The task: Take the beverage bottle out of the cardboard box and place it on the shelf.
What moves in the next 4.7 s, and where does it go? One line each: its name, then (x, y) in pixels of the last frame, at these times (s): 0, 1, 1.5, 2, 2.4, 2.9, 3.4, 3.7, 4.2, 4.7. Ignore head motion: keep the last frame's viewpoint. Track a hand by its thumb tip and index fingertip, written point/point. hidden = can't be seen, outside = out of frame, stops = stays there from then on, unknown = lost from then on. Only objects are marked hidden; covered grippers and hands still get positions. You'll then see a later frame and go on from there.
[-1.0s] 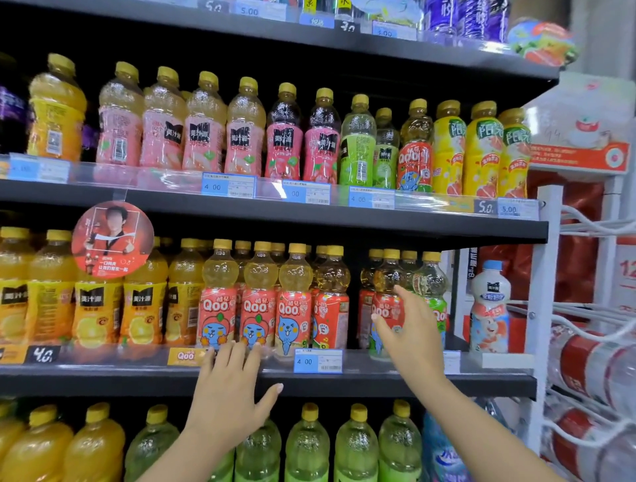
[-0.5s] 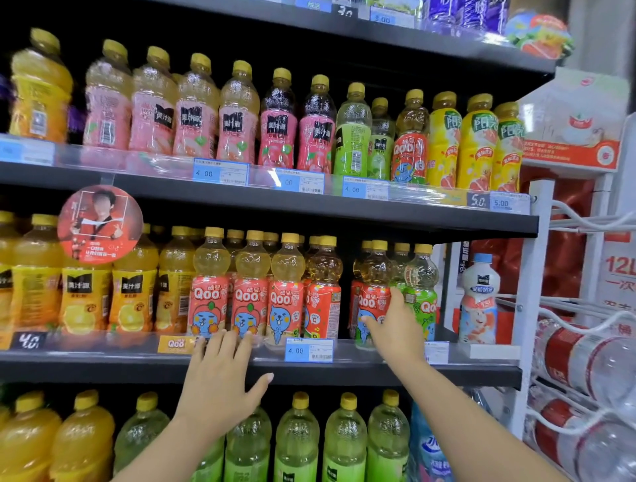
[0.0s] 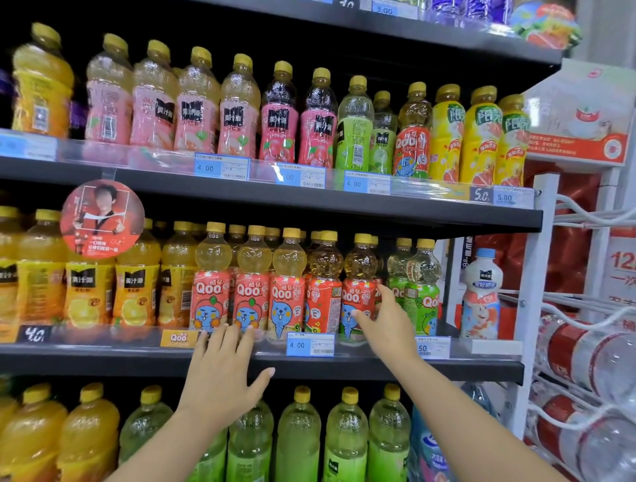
green-label Qoo bottle: (423, 292) (423, 292) (423, 292) (412, 295) (397, 294) stops
green-label Qoo bottle: (399, 281) (399, 281) (399, 281) (399, 281) (406, 284) (413, 288) (388, 284) (375, 283) hidden hidden
left hand: (268, 372)/(243, 347) (271, 364)/(242, 347) (269, 372)/(241, 346) (269, 365)/(240, 354) (283, 374)/(257, 348) (287, 376)/(259, 345) (288, 374)/(259, 341) (291, 369)/(257, 345) (378, 389)/(353, 350) (366, 389)/(349, 341)
right hand: (354, 307)/(378, 282) (341, 282)/(362, 272) (372, 286)/(391, 264) (405, 313)/(429, 299) (385, 317)/(413, 305) (413, 315)/(425, 293) (410, 317)/(398, 290) (407, 317)/(398, 292) (434, 306)/(441, 283) (399, 298)/(423, 281)

